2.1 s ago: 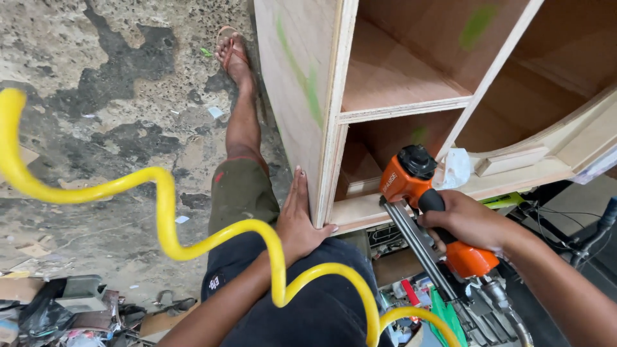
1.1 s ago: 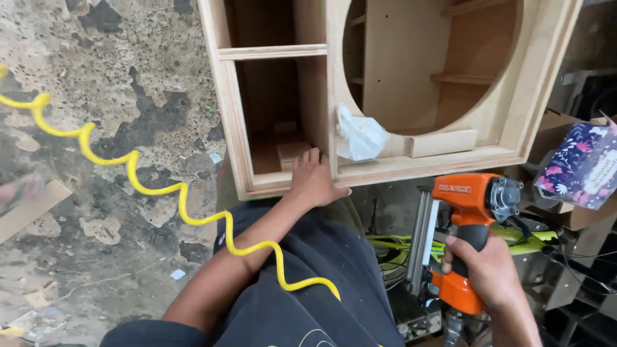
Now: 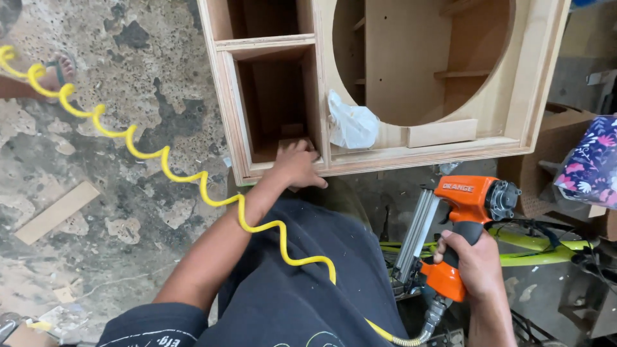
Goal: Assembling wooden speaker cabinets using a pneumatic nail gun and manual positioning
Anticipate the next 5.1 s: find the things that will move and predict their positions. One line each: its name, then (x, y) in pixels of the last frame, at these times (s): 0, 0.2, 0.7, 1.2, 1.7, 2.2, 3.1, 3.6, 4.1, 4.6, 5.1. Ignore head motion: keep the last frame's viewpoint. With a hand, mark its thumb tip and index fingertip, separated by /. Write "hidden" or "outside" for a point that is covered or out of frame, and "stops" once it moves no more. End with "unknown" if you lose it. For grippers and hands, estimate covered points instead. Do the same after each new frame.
orange pneumatic nail gun: (461, 224) (456, 223) (446, 208) (456, 223) (452, 226) (456, 230) (446, 208) (445, 211) (441, 213) (439, 213) (435, 223)
yellow coiled air hose: (178, 176) (178, 169) (158, 158) (173, 171) (153, 172) (164, 151) (157, 160) (168, 162) (164, 160) stops
left hand: (328, 186)/(319, 155) (331, 183)/(318, 167) (326, 187)/(316, 175) (327, 197)/(317, 161) (282, 173)/(276, 143) (247, 122)/(230, 91) (238, 193)/(236, 164) (236, 193)/(244, 169) (233, 188)/(237, 168) (232, 193)/(244, 179) (210, 176)/(246, 171)
right hand: (445, 233)/(450, 234) (440, 232)/(447, 232) (432, 217)/(440, 220) (442, 229)/(444, 228) (438, 232)/(443, 235) (441, 236)/(446, 238) (432, 217)/(437, 222) (432, 221)/(438, 224) (429, 222)/(435, 225) (427, 222)/(433, 224) (424, 231)/(429, 237)

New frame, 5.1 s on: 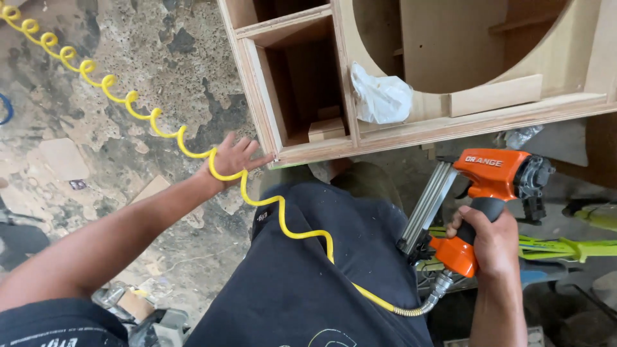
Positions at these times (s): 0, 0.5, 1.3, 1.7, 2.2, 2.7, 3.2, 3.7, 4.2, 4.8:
orange pneumatic nail gun: (476, 199) (453, 243) (380, 245) (284, 138) (300, 117) (307, 143) (307, 144) (291, 132) (278, 125) (278, 116)
yellow coiled air hose: (188, 149) (167, 128) (92, 161) (44, 108) (64, 83) (141, 108) (131, 96) (26, 84) (30, 71) outside
left hand: (243, 162)/(276, 156) (243, 171)/(272, 160) (178, 160)/(187, 143) (117, 159)/(116, 154) (196, 208)/(193, 205) (220, 220)/(217, 214) (210, 219)/(205, 209) unknown
right hand: (462, 209)/(469, 215) (435, 247)/(437, 254) (369, 235)/(370, 243) (267, 135)/(274, 141) (287, 118)/(290, 118) (287, 156)/(289, 155) (288, 151)/(285, 159) (284, 133)/(277, 141) (278, 123)/(277, 131) (283, 120)/(273, 132)

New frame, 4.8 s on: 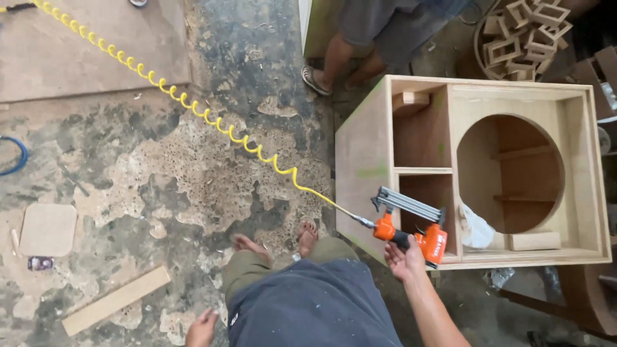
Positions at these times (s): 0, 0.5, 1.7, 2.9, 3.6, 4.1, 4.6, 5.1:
yellow coiled air hose: (183, 98) (141, 76) (141, 76) hidden hidden hidden hidden hidden
left hand: (218, 308)/(212, 305) (107, 252)/(109, 255) outside outside outside outside outside outside
right hand: (410, 233)/(393, 241) (372, 246)/(365, 255) (202, 40)/(217, 51) outside outside outside unknown

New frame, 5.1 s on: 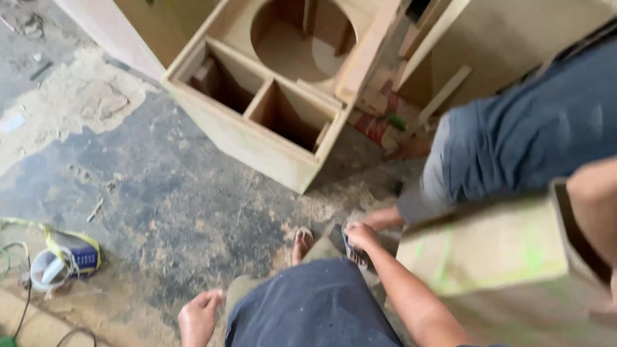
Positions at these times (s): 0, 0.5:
left hand: (218, 291)/(222, 293) (211, 180)/(210, 191)
right hand: (345, 230)/(351, 225) (321, 149)/(326, 160)

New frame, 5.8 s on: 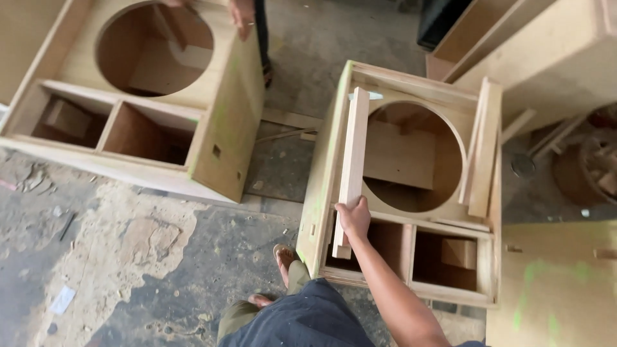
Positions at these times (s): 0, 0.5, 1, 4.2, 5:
bunch of wooden strips: (352, 169) (348, 178) (346, 183) (369, 179) hidden

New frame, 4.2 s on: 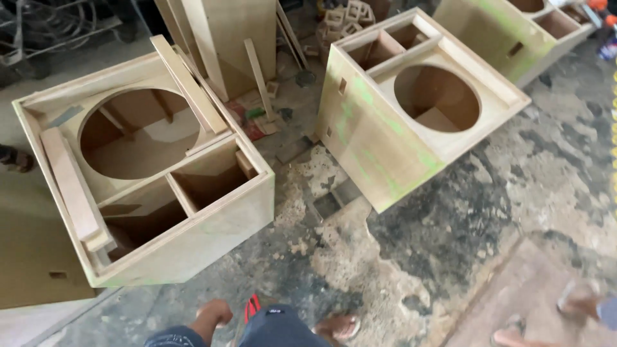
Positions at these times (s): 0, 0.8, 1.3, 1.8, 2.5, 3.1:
yellow coiled air hose: (613, 145) (613, 145) (613, 145) (613, 145) (613, 145) (598, 74)
left hand: (227, 318)/(224, 321) (400, 231)/(394, 234) (543, 158)/(535, 160) (514, 146)/(508, 152) (582, 6)/(567, 13) outside

